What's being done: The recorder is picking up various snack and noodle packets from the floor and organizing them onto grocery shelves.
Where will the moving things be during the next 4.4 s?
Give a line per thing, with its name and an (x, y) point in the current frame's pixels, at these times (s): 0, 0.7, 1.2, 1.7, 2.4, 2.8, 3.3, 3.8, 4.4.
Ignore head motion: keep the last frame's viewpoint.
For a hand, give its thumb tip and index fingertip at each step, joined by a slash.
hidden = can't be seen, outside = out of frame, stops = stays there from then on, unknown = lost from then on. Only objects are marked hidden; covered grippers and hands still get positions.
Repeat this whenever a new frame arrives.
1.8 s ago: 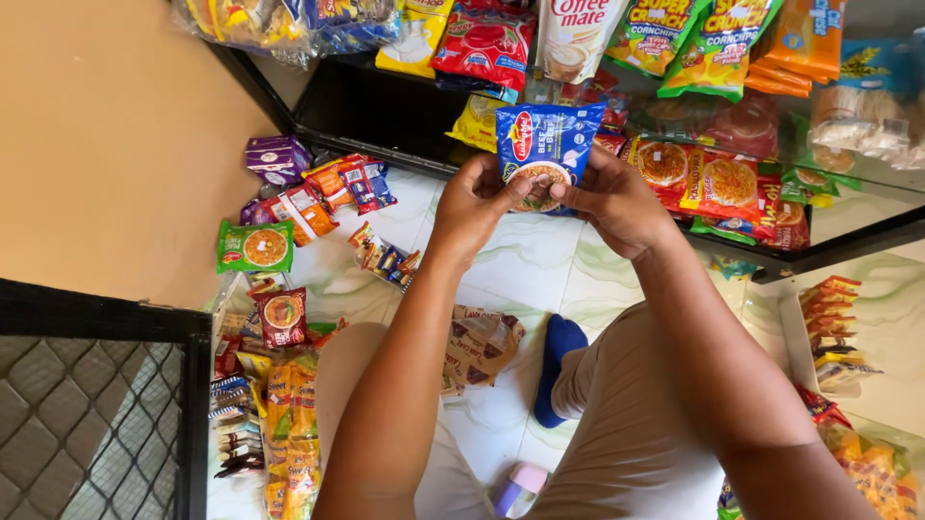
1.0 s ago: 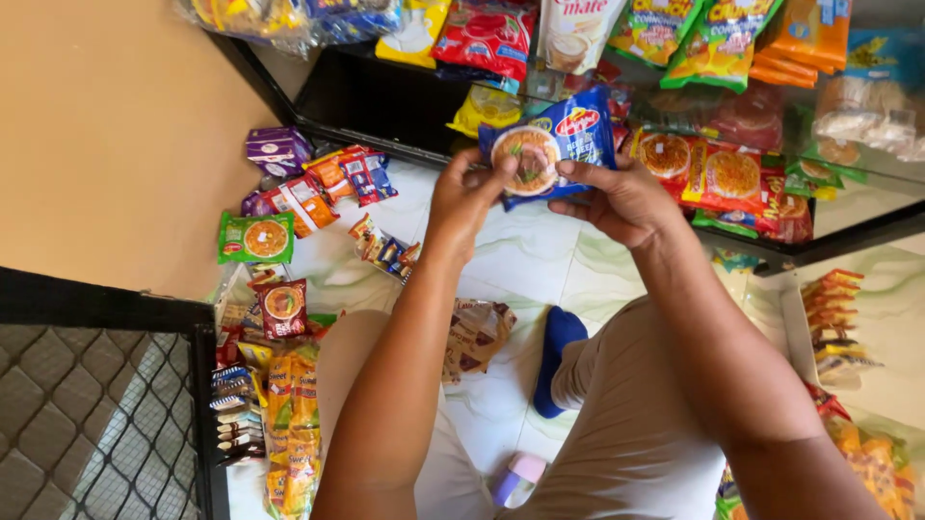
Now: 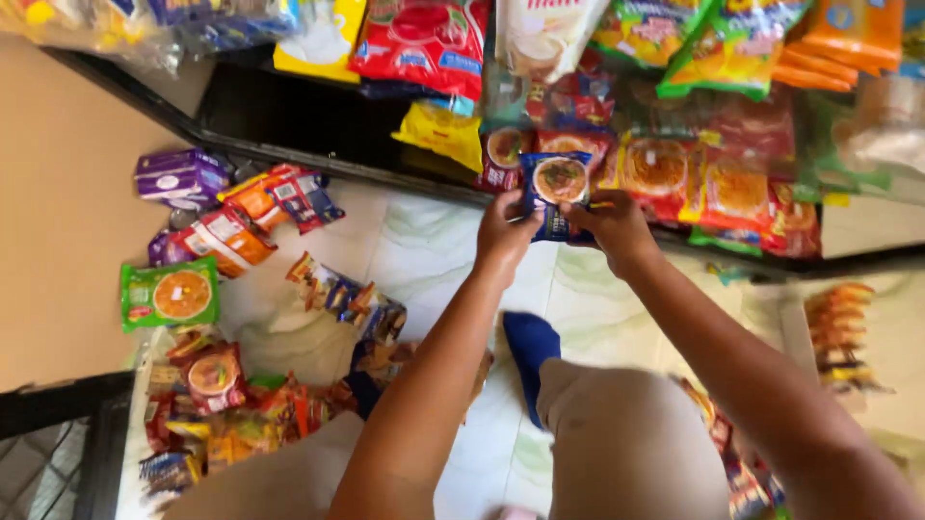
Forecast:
blue beef noodle packet: (558, 195) (532, 139) (531, 144) (585, 84) stops
white tray of biscuit packs: (347, 300) (347, 300) (347, 300) (347, 300) (361, 309) (330, 274) (481, 295) (537, 337) (542, 280)
left hand: (545, 213)/(529, 194) (510, 127)/(493, 94) (500, 147)/(490, 105) (388, 222)/(381, 205) (351, 329)/(327, 311) (290, 269)/(232, 262) (430, 233)/(359, 199) (444, 251)/(492, 202) (459, 227)/(516, 194)
right hand: (566, 208)/(577, 201) (553, 110)/(553, 107) (544, 115)/(554, 101) (406, 239)/(407, 233) (412, 314)/(403, 310) (412, 276)/(404, 267) (534, 207)/(519, 134) (537, 202)/(517, 138) (562, 201)/(524, 179)

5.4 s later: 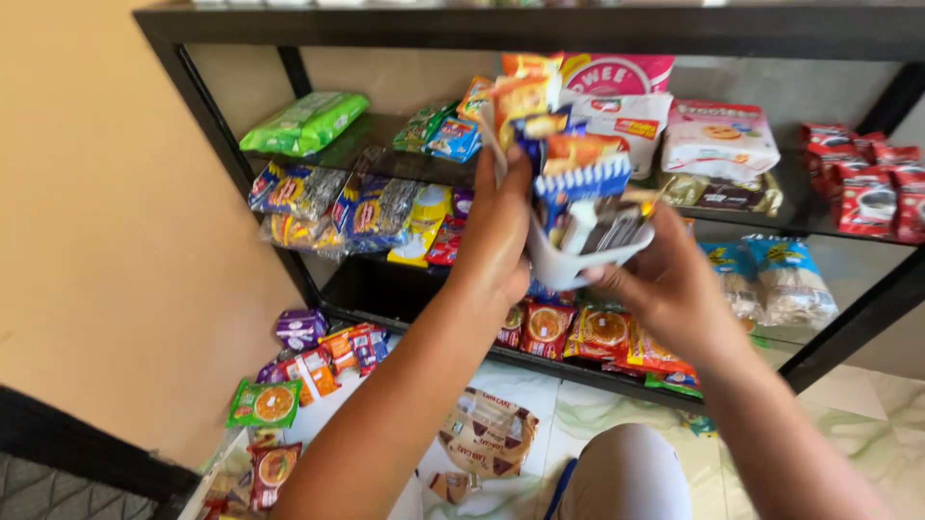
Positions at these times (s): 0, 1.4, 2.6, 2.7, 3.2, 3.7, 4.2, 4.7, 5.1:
white tray of biscuit packs: (567, 181) outside hidden hidden hidden hidden hidden hidden hidden
dark red spicy beef noodle packet: (273, 474) hidden hidden hidden hidden outside (306, 402) (478, 340) (513, 363)
left hand: (518, 146)/(518, 121) (646, 12)/outside (320, 281)/(322, 269) (308, 314)/(311, 303) (229, 489)/(220, 475) outside (297, 409)/(292, 402) (458, 310)/(459, 314) (477, 320)/(487, 324)
right hand: (591, 270)/(609, 200) (682, 3)/outside (372, 311)/(371, 284) (361, 340)/(361, 317) (322, 437)/(323, 433) outside (301, 415)/(301, 396) (483, 334)/(477, 326) (515, 326)/(509, 332)

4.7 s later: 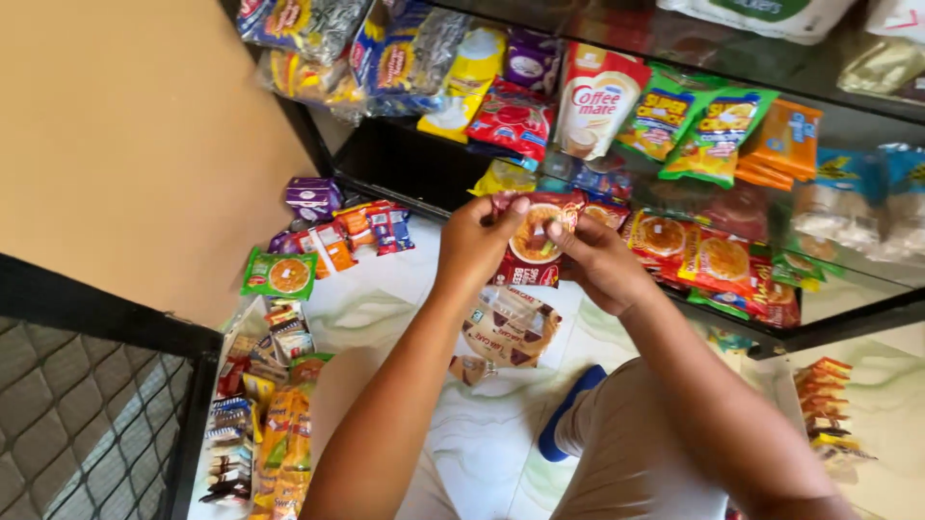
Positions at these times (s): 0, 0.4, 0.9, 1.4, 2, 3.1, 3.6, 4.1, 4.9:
dark red spicy beef noodle packet: (536, 238) (566, 271) (585, 242) (563, 246) (574, 229) (575, 273) (557, 286) (561, 302) (580, 315)
left hand: (522, 200)/(518, 203) (542, 215)/(549, 218) (582, 272)/(575, 251) (534, 235)/(528, 226) (531, 225)/(530, 225) (586, 273)/(573, 238) (554, 243)/(560, 243) (551, 245)/(549, 250) (589, 284)/(575, 315)
right hand: (549, 235)/(538, 221) (587, 229)/(574, 232) (619, 219)/(610, 219) (616, 248)/(613, 226) (622, 238)/(609, 227) (615, 255)/(607, 246) (604, 258)/(598, 257) (571, 300)/(573, 277) (608, 318)/(597, 308)

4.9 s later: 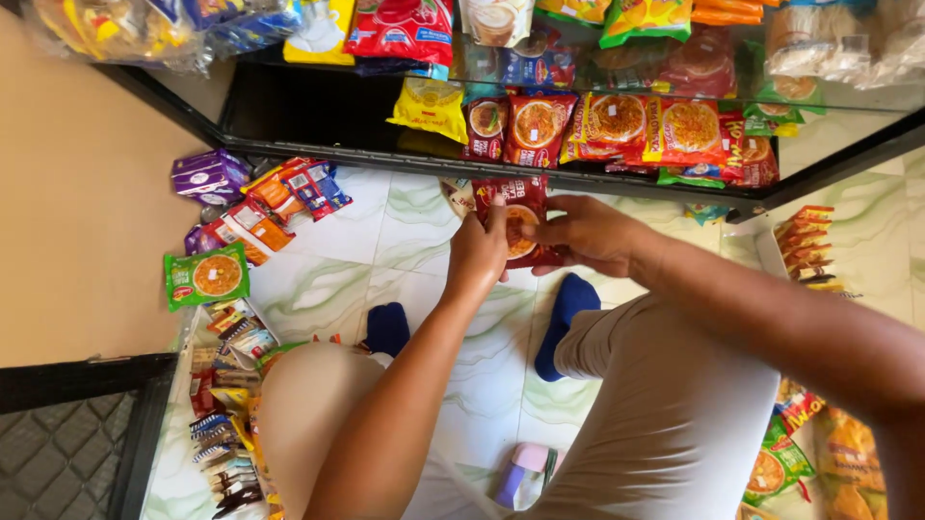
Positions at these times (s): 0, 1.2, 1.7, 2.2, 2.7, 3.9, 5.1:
dark red spicy beef noodle packet: (516, 222) (587, 154) (609, 117) stops
orange Sakto corn chips bag: hidden hidden hidden hidden (298, 413) (510, 157) (581, 144)
left hand: (502, 195)/(500, 230) (575, 164)/(565, 136) (543, 183)/(531, 172) (262, 296)/(263, 293) (266, 422)/(247, 421) (495, 170)/(485, 151) (588, 200)/(522, 118)
right hand: (529, 228)/(522, 217) (597, 144)/(605, 140) (588, 144)/(598, 145) (353, 269)/(344, 256) (301, 365)/(298, 357) (589, 95)/(566, 83) (579, 149)/(578, 129)

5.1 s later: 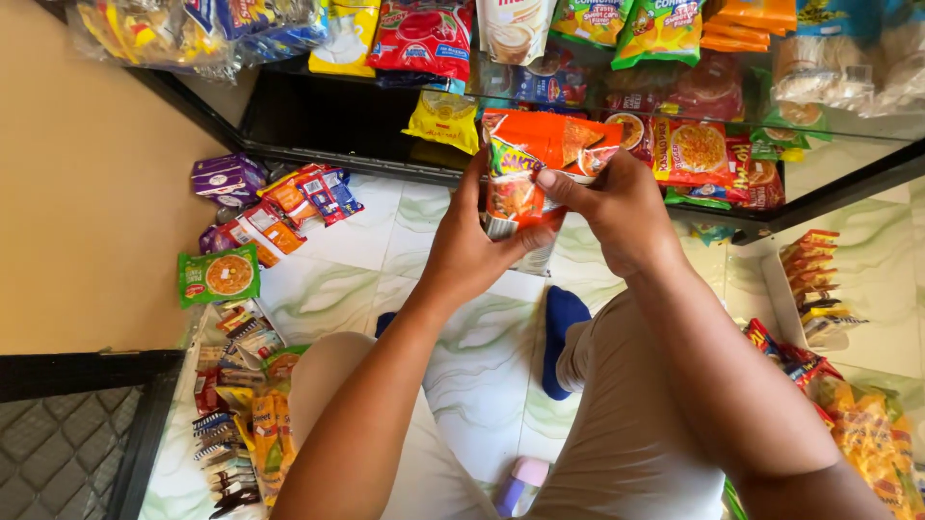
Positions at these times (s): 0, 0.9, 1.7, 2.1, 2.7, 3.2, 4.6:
orange Sakto corn chips bag: (542, 173) (489, 177) (483, 163) (465, 182) (507, 147) (524, 148) (591, 153)
left hand: (549, 230)/(488, 144) (474, 168)/(465, 135) (528, 222)/(484, 165) (494, 193)/(491, 172) (514, 202)/(499, 167) (515, 211)/(499, 160) (567, 184)/(560, 171)
right hand: (542, 178)/(545, 156) (504, 246)/(507, 188) (523, 217)/(542, 171) (514, 220)/(537, 158) (533, 196)/(548, 153) (536, 198)/(539, 167) (592, 198)/(603, 166)

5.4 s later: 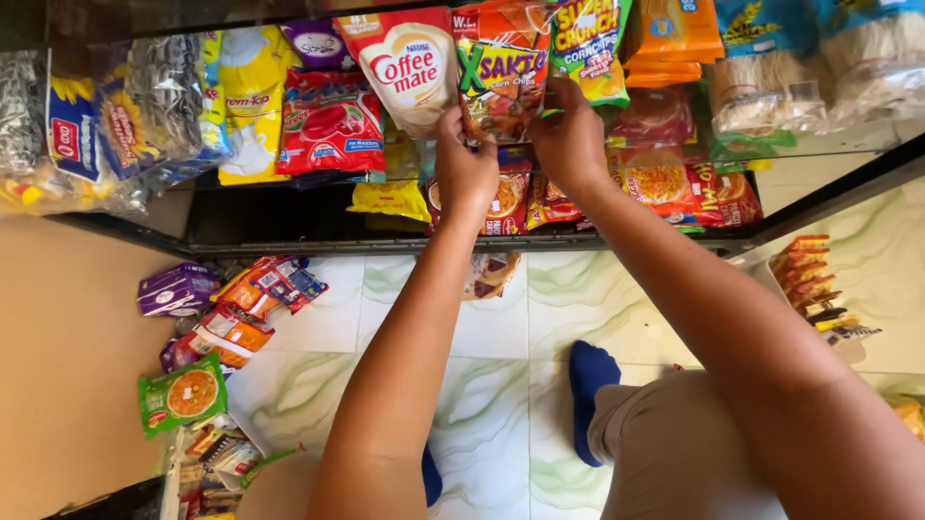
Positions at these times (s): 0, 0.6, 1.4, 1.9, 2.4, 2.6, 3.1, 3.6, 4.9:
dark red spicy beef noodle packet: hidden hidden (724, 397) (724, 397) (688, 394) (686, 402) (772, 332) (701, 209) (621, 184)
left hand: (492, 135)/(465, 106) (491, 144)/(456, 107) (520, 169)/(503, 138) (786, 324)/(783, 296) (696, 391)/(691, 387) (669, 359)/(653, 348) (784, 325)/(779, 315) (694, 186)/(683, 175) (584, 226)/(560, 187)
right hand: (530, 115)/(547, 85) (535, 140)/(541, 94) (573, 175)/(572, 144) (793, 339)/(785, 310) (693, 403)/(704, 367) (677, 408)/(703, 376) (758, 353)/(802, 317) (716, 229)/(722, 174) (637, 207)/(651, 175)

